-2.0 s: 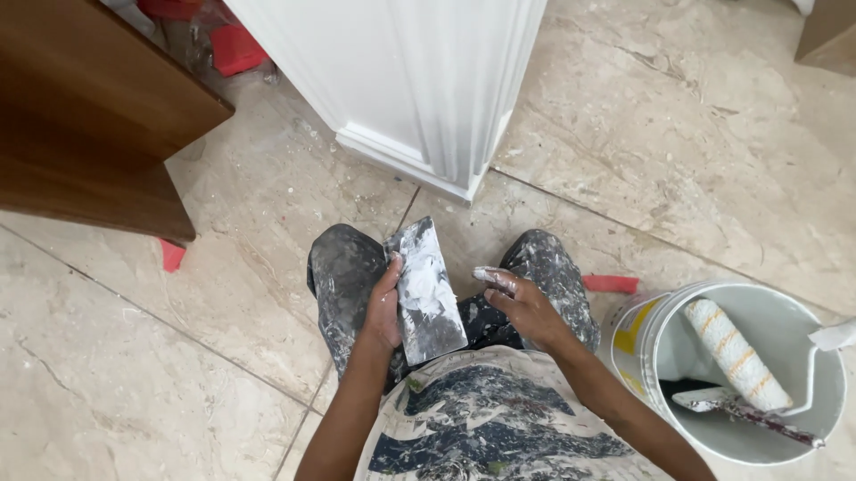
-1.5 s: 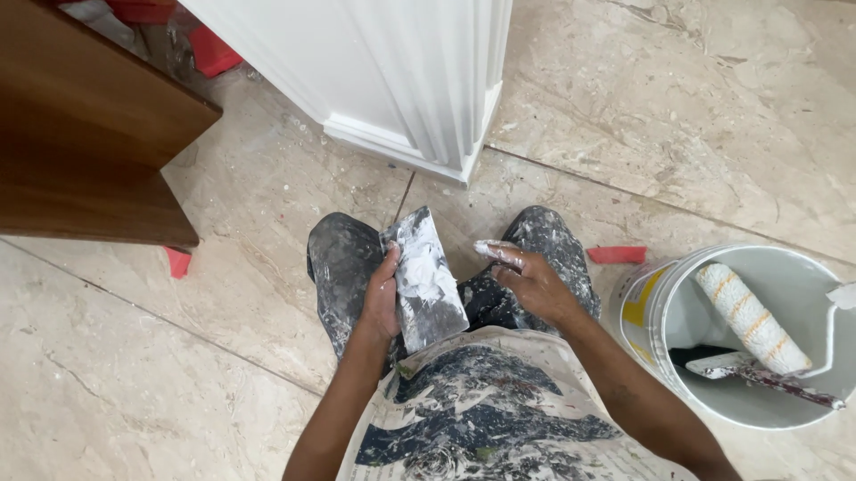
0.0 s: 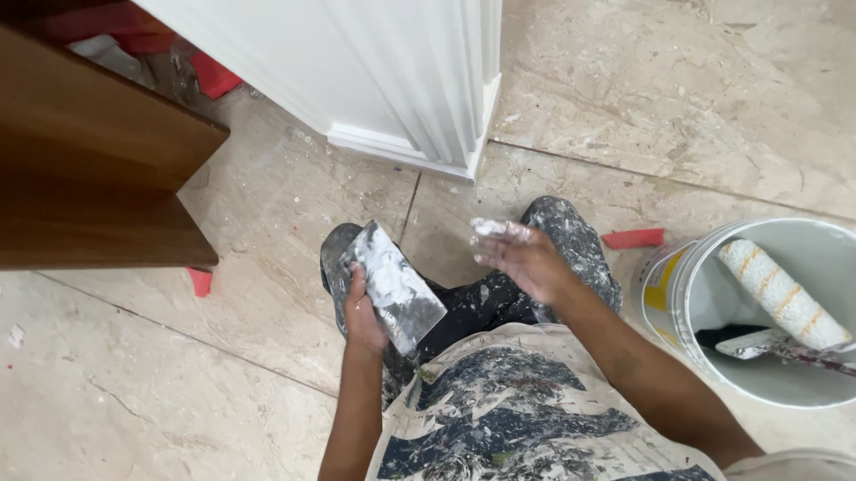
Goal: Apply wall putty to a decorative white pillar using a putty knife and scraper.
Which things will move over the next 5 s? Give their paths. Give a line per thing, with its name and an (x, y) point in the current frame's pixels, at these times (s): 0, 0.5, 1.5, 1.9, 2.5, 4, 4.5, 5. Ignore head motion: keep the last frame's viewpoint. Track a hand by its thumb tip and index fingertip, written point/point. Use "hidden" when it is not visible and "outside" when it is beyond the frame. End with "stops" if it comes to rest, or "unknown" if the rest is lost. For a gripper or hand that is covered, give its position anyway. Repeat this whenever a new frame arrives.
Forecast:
large rectangular metal putty blade: (395, 287) (380, 304) stops
left hand: (362, 264)/(387, 256) (343, 284)/(367, 271) (344, 281)/(368, 269) (347, 280)/(370, 268) (347, 278)/(370, 267) (347, 275)/(370, 264) (349, 279)/(372, 267) (352, 279)/(378, 270)
right hand: (491, 255)/(478, 232) (466, 180)/(466, 167) (453, 161)/(455, 145) (431, 147)/(436, 131) (468, 176)/(467, 167) (379, 158)/(395, 106) (402, 143)/(418, 80) (445, 163)/(452, 118)

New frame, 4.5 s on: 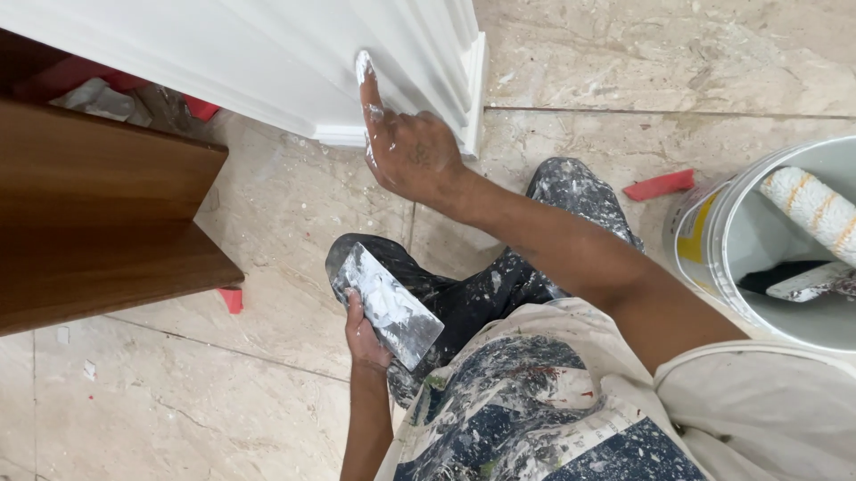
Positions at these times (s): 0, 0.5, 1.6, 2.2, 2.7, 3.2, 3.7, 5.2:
large rectangular metal putty blade: (391, 306) (391, 306) (395, 295) (448, 292) (455, 312) (446, 305) (444, 302) (370, 319)
left hand: (351, 292)/(373, 275) (354, 291)/(380, 277) (353, 275)/(383, 261) (402, 270)/(451, 256) (415, 279)/(457, 269) (400, 275)/(439, 264) (401, 270)/(436, 266) (329, 308)/(355, 290)
right hand: (373, 143)/(375, 72) (426, 153)/(424, 103) (494, 242)/(483, 209) (500, 271)/(491, 229) (498, 311)/(471, 282) (520, 287)/(505, 254) (512, 307)/(469, 290) (415, 139)/(365, 104)

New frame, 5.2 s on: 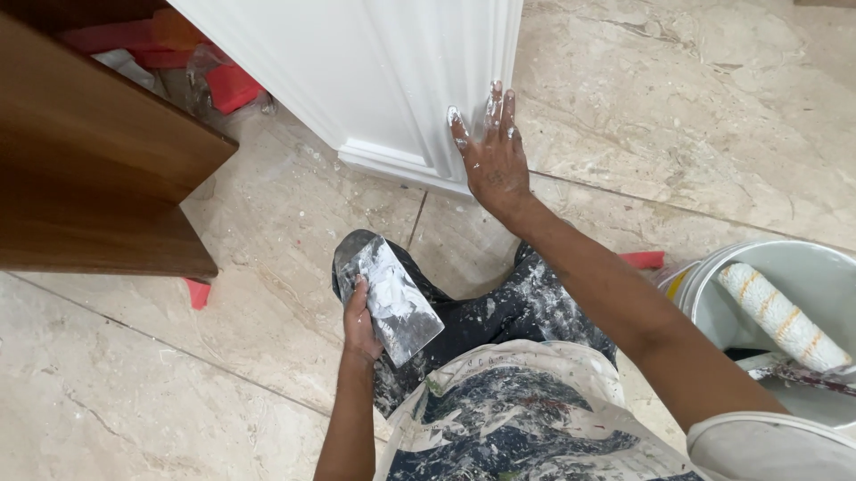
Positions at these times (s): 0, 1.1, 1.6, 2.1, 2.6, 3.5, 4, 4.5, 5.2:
large rectangular metal putty blade: (395, 301) (383, 299) (385, 305) (383, 304) (385, 305) (396, 344) (392, 346) (389, 349) (489, 350)
left hand: (362, 279)/(386, 271) (361, 303)/(358, 284) (347, 286)/(377, 282) (345, 285)/(371, 283) (347, 286)/(371, 285) (358, 328)/(379, 327) unknown

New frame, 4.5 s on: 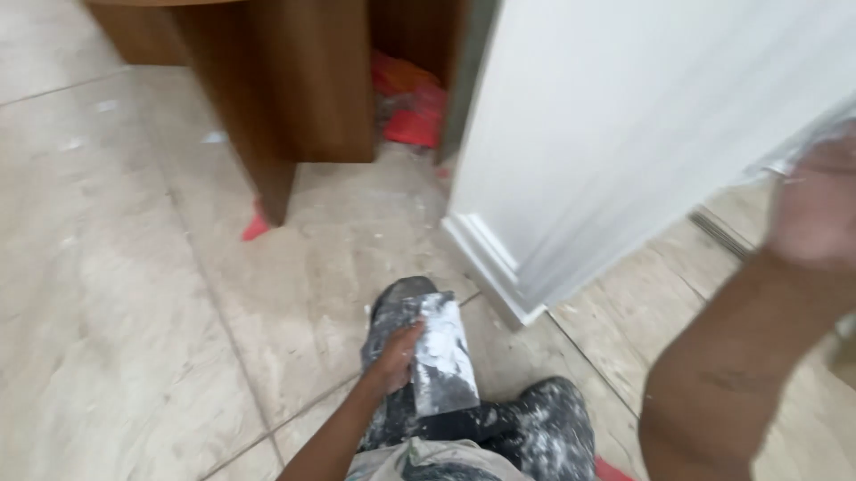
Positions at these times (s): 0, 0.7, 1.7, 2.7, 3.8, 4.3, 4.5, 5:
large rectangular metal putty blade: (441, 354) (540, 401) (497, 437) (508, 416) (495, 406) (546, 467) (504, 387) (479, 236)
small putty-covered scraper: hidden hidden hidden hidden (590, 455) (599, 447) (672, 402) (672, 286)
left hand: (422, 323)/(439, 334) (523, 354)/(558, 374) (468, 387)/(502, 393) (468, 383)/(500, 386) (487, 425)/(486, 425) (534, 461)/(559, 448) (496, 401)/(500, 386) (455, 206)/(487, 210)
right hand: outside (588, 445)/(602, 409) (531, 387)/(533, 389) (566, 420)/(555, 407) (596, 447)/(587, 440) (607, 440)/(590, 435) (679, 404)/(671, 389) (666, 289)/(688, 277)

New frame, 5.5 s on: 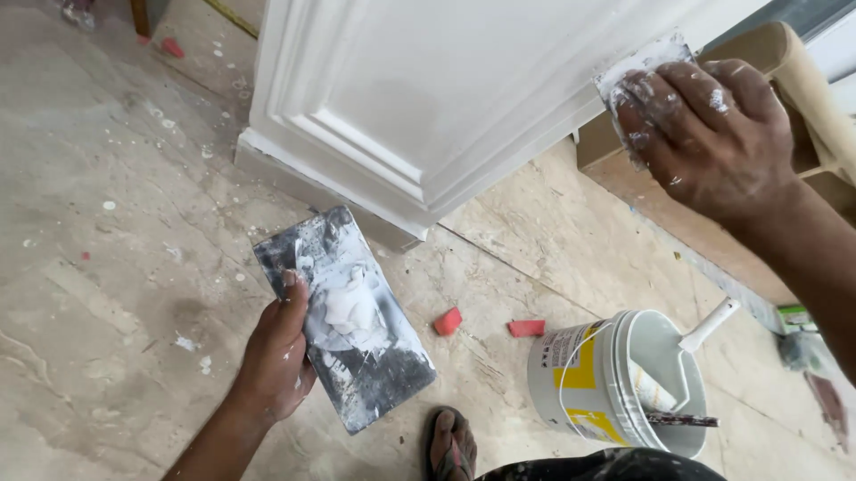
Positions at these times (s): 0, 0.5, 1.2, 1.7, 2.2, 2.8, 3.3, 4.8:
large rectangular metal putty blade: (345, 318) (323, 358) (323, 364) (318, 368) (313, 374) (325, 378) (437, 336) (371, 358)
small putty-covered scraper: (649, 83) (652, 76) (653, 67) (676, 66) (695, 19) (706, 57) (482, 378) (447, 383)
left hand: (293, 275)/(348, 279) (263, 324)/(320, 322) (256, 334)/(323, 332) (256, 341)/(321, 336) (248, 341)/(313, 328) (258, 349)/(319, 335) (384, 274)/(448, 285) (328, 317)/(387, 306)
right hand: (631, 107)/(622, 92) (664, 131)/(630, 89) (657, 124)/(633, 83) (693, 118)/(649, 82) (674, 67)/(670, 35) (696, 97)/(680, 66) (510, 397)/(488, 380) (466, 420)/(454, 406)

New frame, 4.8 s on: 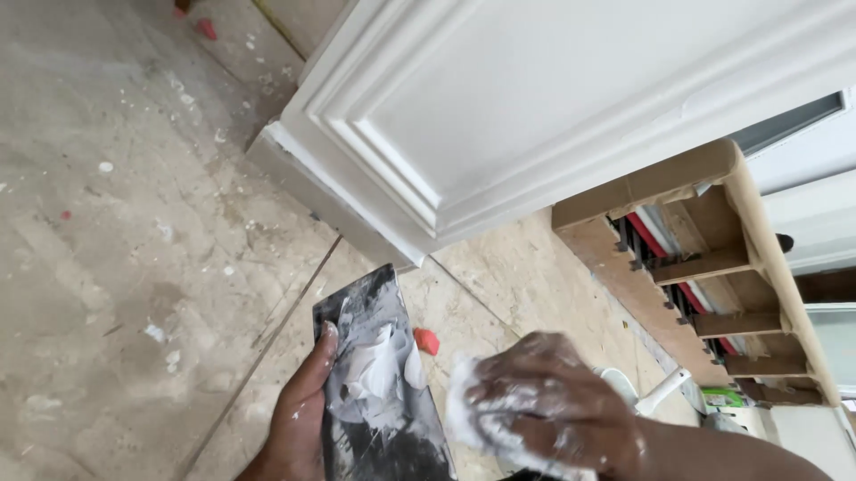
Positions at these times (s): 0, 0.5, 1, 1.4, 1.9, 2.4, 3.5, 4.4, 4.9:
large rectangular metal putty blade: (379, 381) (312, 378) (379, 404) (390, 406) (397, 408) (395, 407) (404, 411) stops
small putty-covered scraper: (488, 412) (614, 214) (742, 69) (724, 72) (740, 107) (709, 119) (695, 142) (643, 135) (623, 188)
left hand: (338, 332)/(398, 326) (250, 345)/(299, 320) (316, 367)/(358, 349) (331, 357)/(379, 350) (341, 355)/(391, 348) (332, 352)/(394, 342) (343, 356)/(410, 353) (342, 355)/(412, 353) (338, 356)/(404, 350)
right hand: (502, 452)/(504, 435) (640, 225)/(603, 218) (772, 55)/(736, 61) (739, 72)/(721, 76) (743, 112)/(755, 138) (738, 138)/(732, 121) (690, 168)/(670, 139) (668, 175)/(632, 138) (645, 216)/(617, 194)

